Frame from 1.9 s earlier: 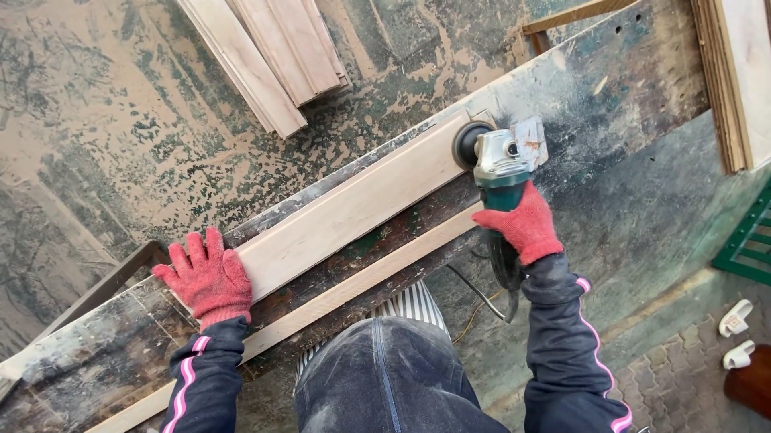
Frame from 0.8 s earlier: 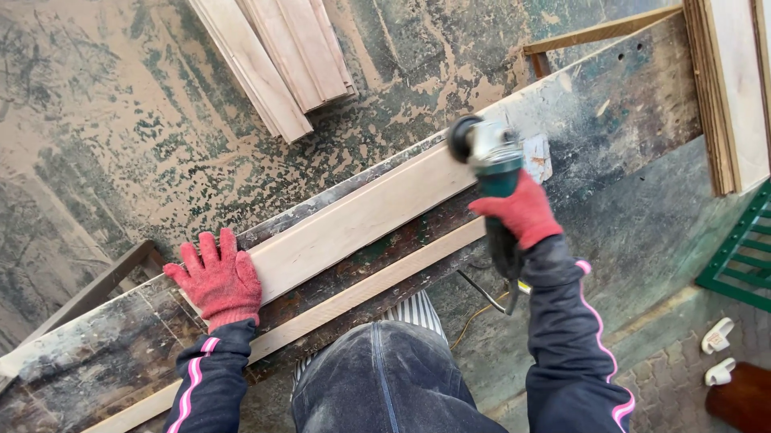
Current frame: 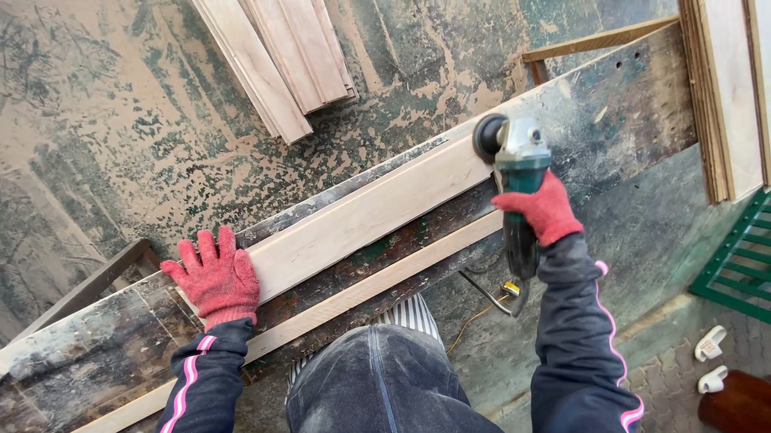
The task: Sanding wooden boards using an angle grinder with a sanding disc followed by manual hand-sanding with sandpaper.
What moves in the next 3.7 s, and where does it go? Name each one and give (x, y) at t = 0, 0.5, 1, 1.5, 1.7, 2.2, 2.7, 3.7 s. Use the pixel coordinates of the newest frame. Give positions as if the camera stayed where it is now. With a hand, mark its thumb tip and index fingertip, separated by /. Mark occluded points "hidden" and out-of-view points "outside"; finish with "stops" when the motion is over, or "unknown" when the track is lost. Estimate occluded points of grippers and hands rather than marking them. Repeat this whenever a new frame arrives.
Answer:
green angle grinder with sanding disc: (520, 183) (358, 259) (508, 200) (342, 269) (348, 264) (503, 218) (393, 257) (627, 363)
wide pale wooden board: (355, 218) (356, 212) (352, 219) (349, 223) (353, 224) (345, 236) (343, 233) (396, 308)
left hand: (240, 254)/(225, 232) (237, 251)/(221, 229) (238, 252)/(221, 230) (236, 252)/(216, 229) (237, 253)/(218, 230) (236, 255)/(218, 232) (237, 252)/(219, 229) (502, 311)/(497, 279)
right hand: (490, 204)/(515, 179) (363, 293)/(371, 252) (475, 217)/(503, 192) (348, 300)/(361, 261) (351, 295)/(367, 257) (470, 235)/(493, 210) (381, 291)/(404, 250) (655, 368)/(596, 315)

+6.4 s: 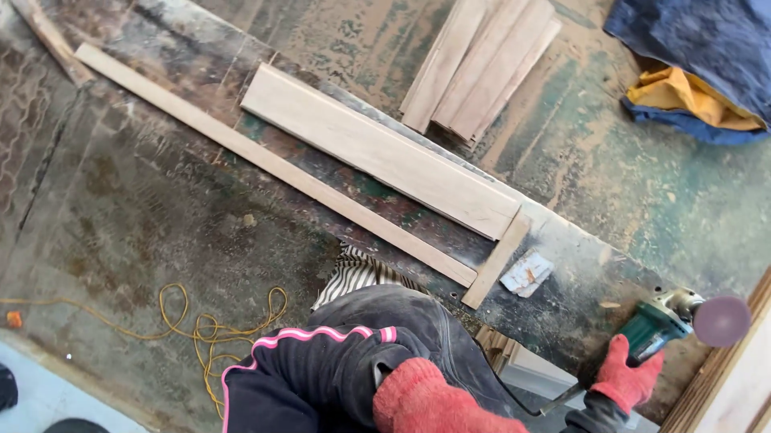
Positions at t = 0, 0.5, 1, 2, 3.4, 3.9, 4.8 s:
green angle grinder with sanding disc: (651, 330) (655, 310) (623, 323) stops
small folded piece of sandpaper: (526, 274) (526, 274) (526, 274) (419, 184) (379, 139) (353, 143) (469, 234)
right hand: (619, 339)/(661, 350) (613, 310)/(661, 329) (539, 302)/(572, 299) (394, 194)/(413, 181) (344, 145)/(374, 137) (320, 151)/(346, 149) (452, 230)/(478, 230)

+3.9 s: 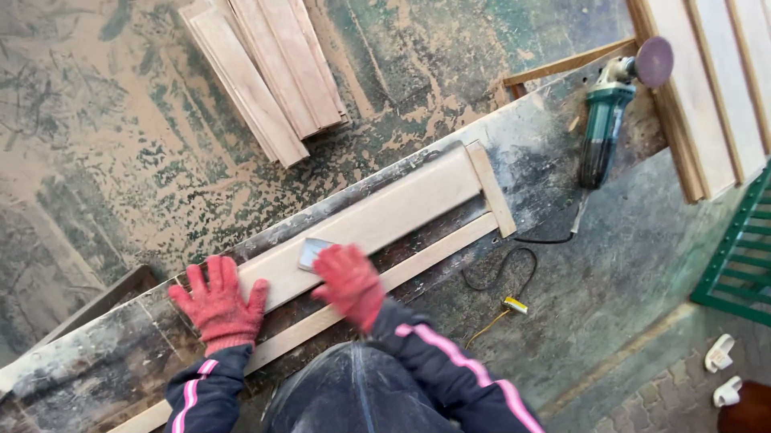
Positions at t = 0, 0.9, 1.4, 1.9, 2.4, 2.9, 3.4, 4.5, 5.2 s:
wide pale wooden board: (349, 233) (353, 242) (355, 240) (350, 242) (349, 247) (348, 242) (345, 244) (340, 253) (338, 251)
small folded piece of sandpaper: (316, 255) (458, 195) (358, 257) (389, 244) (449, 216) (425, 231) (327, 272) (445, 185) hidden
left hand: (266, 282)/(228, 257) (274, 291)/(233, 265) (272, 292)/(231, 267) (270, 295)/(228, 269) (266, 295)/(225, 269) (266, 294)/(225, 269) (262, 296)/(219, 270) stops
right hand: (307, 293)/(314, 262) (442, 204)/(458, 183) (361, 255)/(361, 245) (383, 251)/(382, 238) (441, 213)/(445, 208) (418, 235)/(418, 229) (316, 288)/(319, 267) (427, 191)/(438, 178) (317, 286)/(331, 237)

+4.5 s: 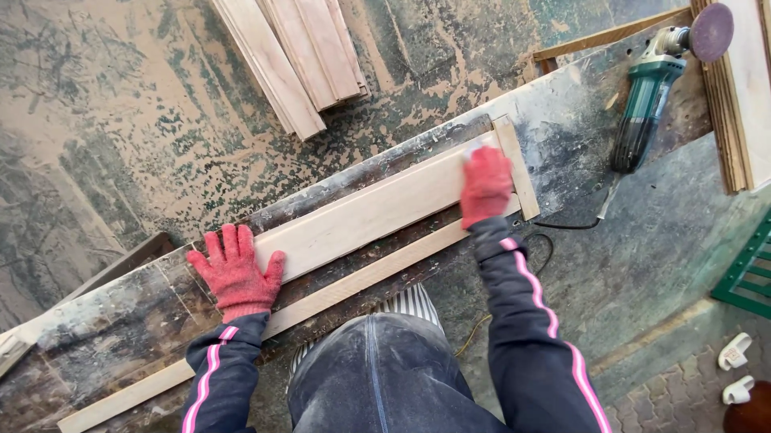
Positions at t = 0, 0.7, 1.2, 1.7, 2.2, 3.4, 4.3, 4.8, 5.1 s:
small folded piece of sandpaper: (477, 152) hidden hidden (346, 233) (345, 217) (484, 162) (483, 162) (444, 189) (490, 171)
right hand: (456, 159)/(469, 146) (336, 248)/(354, 199) (327, 262)/(345, 211) (335, 273)/(340, 228) (334, 251)/(336, 211) (453, 183)/(487, 157) (446, 187)/(483, 159) (414, 221)/(441, 188) (464, 200)/(488, 169)

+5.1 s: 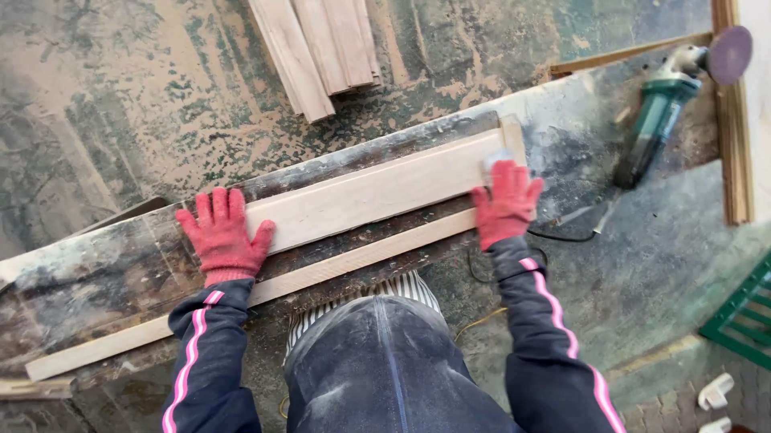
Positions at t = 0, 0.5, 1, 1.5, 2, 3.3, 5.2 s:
wide pale wooden board: (365, 196) (370, 196) (344, 214) (347, 210) (381, 188) (283, 248) (286, 259)
small folded piece of sandpaper: (499, 162) (486, 155) (371, 190) (365, 174) (428, 172) hidden hidden
left hand: (273, 220)/(237, 188) (235, 278)/(207, 254) (231, 272)/(210, 265) (234, 268)/(212, 263) (250, 247)/(235, 247) (15, 268)/(105, 221) (22, 312)/(103, 241)
right hand: (470, 189)/(497, 161) (451, 178)/(483, 154) (345, 215)/(372, 183) (341, 199)/(370, 168) (407, 198)/(427, 172) (164, 290)/(178, 217) (296, 283)/(318, 222)

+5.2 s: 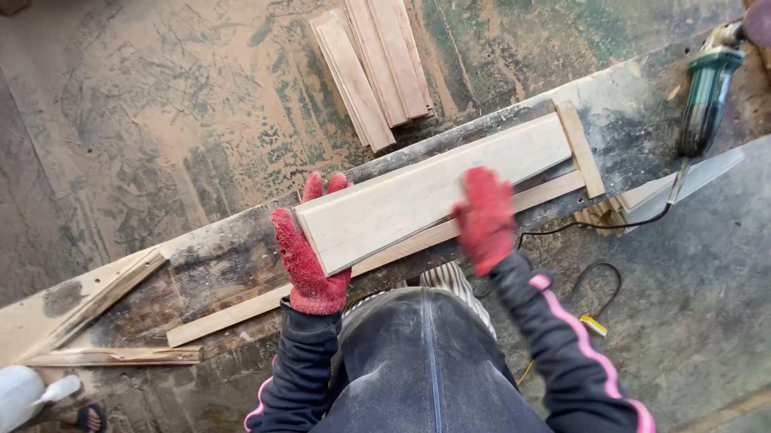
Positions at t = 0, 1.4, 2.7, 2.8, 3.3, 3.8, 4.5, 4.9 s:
small folded piece of sandpaper: hidden hidden (387, 211) (383, 217) (362, 241) hidden hidden hidden
left hand: (271, 214)/(312, 179) (277, 225)/(320, 191) (263, 229)/(315, 185) (265, 222)/(314, 181) (268, 225)/(316, 186) (266, 230)/(313, 191) (270, 234)/(318, 196) (269, 236)/(317, 196)
right hand: (442, 218)/(452, 176) (366, 295)/(364, 234) (371, 274)/(371, 205) (347, 325)/(338, 244) (361, 296)/(370, 220) (428, 228)/(429, 186) (410, 236)/(412, 193) (414, 249)/(417, 199)

